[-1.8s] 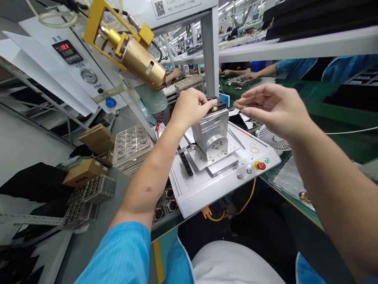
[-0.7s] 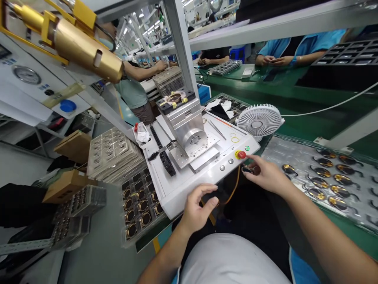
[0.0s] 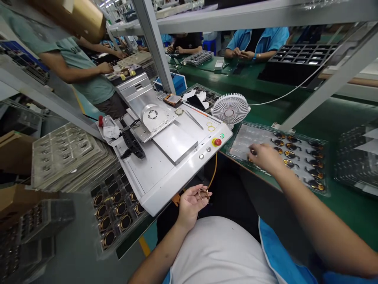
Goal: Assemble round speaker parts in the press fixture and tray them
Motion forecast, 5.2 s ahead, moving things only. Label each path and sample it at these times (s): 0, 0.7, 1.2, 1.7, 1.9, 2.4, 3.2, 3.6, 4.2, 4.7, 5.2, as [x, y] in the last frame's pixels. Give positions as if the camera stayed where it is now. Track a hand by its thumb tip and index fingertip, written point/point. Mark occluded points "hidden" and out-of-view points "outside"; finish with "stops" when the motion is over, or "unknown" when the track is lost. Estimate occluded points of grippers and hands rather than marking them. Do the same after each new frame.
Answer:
rose-gold round metal case: [203, 194] [205, 196] [204, 198] [202, 202] [197, 204] [189, 203] [205, 208] [202, 206] [187, 198] [190, 200] [191, 201]
black disc with flex cable: [253, 151] [254, 150] [257, 151] [204, 178] [198, 183] [187, 183] [188, 178] [193, 179] [192, 194] [188, 201] [189, 200]
left hand: [208, 200]/[202, 187] [210, 205]/[204, 190] [210, 207]/[204, 193] [203, 215]/[205, 181] [200, 220]/[200, 184] [188, 213]/[190, 182] [214, 220]/[197, 183] [210, 222]/[200, 188] [192, 210]/[185, 188] [195, 215]/[186, 192] [195, 214]/[184, 192]
right hand: [245, 155]/[244, 151] [254, 152]/[255, 153] [255, 149]/[256, 149] [211, 189]/[204, 186] [203, 182]/[195, 176] [196, 178]/[197, 183] [189, 187]/[189, 175] [193, 182]/[195, 180] [191, 195]/[200, 193] [189, 203]/[196, 192] [190, 203]/[196, 190]

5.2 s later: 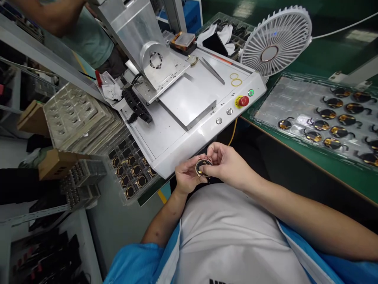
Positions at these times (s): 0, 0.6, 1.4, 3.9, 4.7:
rose-gold round metal case: [203, 168] [204, 168] [194, 161] hidden hidden
rose-gold round metal case: hidden hidden hidden [117, 156] outside
black disc with flex cable: [204, 168] [204, 168] [194, 161] hidden hidden
left hand: [207, 181]/[196, 159] [209, 180]/[198, 160] [206, 169]/[189, 147] [126, 158]/[124, 164] outside
right hand: [202, 170]/[209, 157] [195, 171]/[213, 168] [203, 104]/[218, 111] unknown

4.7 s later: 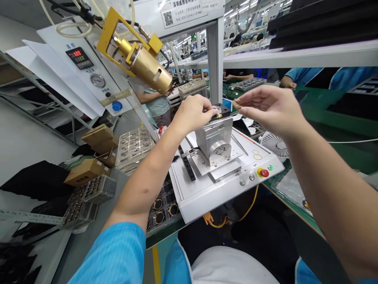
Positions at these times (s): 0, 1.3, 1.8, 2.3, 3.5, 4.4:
rose-gold round metal case: [236, 105] [239, 217] [234, 218] [236, 221] [231, 224] [225, 222]
black disc with flex cable: [308, 205] [308, 205] [315, 203] [316, 200] [241, 205] [230, 196]
left hand: [217, 110]/[212, 116] [238, 224]/[235, 207] [239, 225]/[234, 210] [242, 232]/[237, 216] [230, 232]/[237, 208] [226, 234]/[225, 197]
right hand: [234, 113]/[239, 104] [236, 235]/[236, 205] [307, 200]/[317, 205] [307, 203]/[316, 202] [249, 206]/[243, 194] [238, 163]/[245, 163]

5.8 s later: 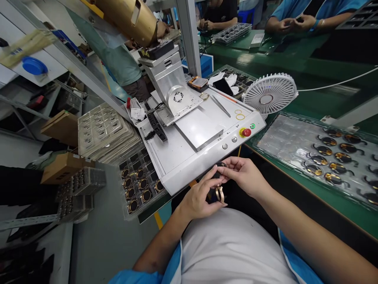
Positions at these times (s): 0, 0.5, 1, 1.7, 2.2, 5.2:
rose-gold round metal case: [220, 194] [208, 183] [208, 186] [208, 187] [202, 180] hidden
black disc with flex cable: [220, 166] [210, 183] [208, 186] [208, 187] [202, 180] hidden
left hand: [226, 208]/[223, 181] [211, 196]/[204, 174] [211, 200]/[202, 176] [213, 199]/[202, 178] [203, 188]/[198, 172] [126, 160]/[122, 168]
right hand: [216, 171]/[220, 170] [207, 187]/[217, 182] [208, 189]/[215, 178] [201, 188]/[214, 187] [206, 159]/[215, 158] [209, 75]/[215, 77]

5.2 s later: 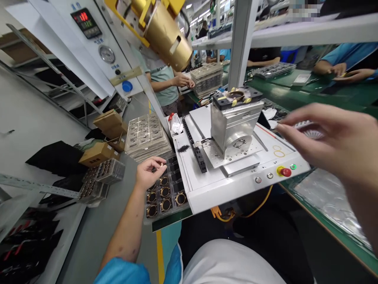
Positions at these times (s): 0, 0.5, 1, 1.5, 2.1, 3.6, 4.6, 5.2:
rose-gold round metal case: [236, 95] [233, 80] [329, 141] [288, 186] [256, 217] [269, 240] [246, 231] [258, 238]
rose-gold round metal case: [162, 165] [190, 138] [240, 91] [239, 89] [239, 89] hidden hidden hidden
black disc with flex cable: outside outside outside outside outside [277, 209] [238, 194] [261, 201]
left hand: [165, 166]/[159, 171] [230, 92]/[215, 99] [252, 93]/[238, 104] [233, 145]/[232, 122] [251, 222]/[249, 205] [273, 264]/[270, 215] [253, 247]/[237, 197] [265, 264]/[259, 215]
right hand: [270, 118]/[273, 119] [233, 89]/[237, 81] [328, 144]/[331, 139] [278, 186]/[284, 164] [255, 237]/[254, 198] [273, 209]/[263, 198] [254, 174]/[262, 178] [256, 202]/[256, 202]

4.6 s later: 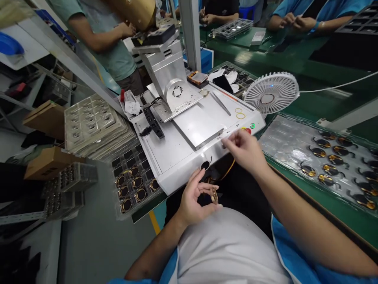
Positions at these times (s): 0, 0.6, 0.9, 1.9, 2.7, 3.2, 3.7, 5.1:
rose-gold round metal case: [214, 197] [225, 200] [221, 196] [212, 189] [214, 188] [204, 179] [206, 179] hidden
black disc with flex cable: [205, 166] [224, 166] [227, 170] [222, 188] [224, 186] [213, 181] [208, 185] hidden
left hand: [222, 209]/[205, 169] [233, 218]/[225, 180] [226, 207]/[229, 181] [215, 202]/[206, 178] [217, 201]/[207, 179] [205, 188]/[198, 171] [213, 191]/[203, 167] [226, 202]/[223, 195]
right hand: [218, 142]/[226, 144] [220, 169]/[222, 169] [223, 175]/[224, 173] [211, 189]/[221, 181] [207, 189]/[221, 190] [200, 178]/[209, 176] [218, 130]/[230, 137] unknown

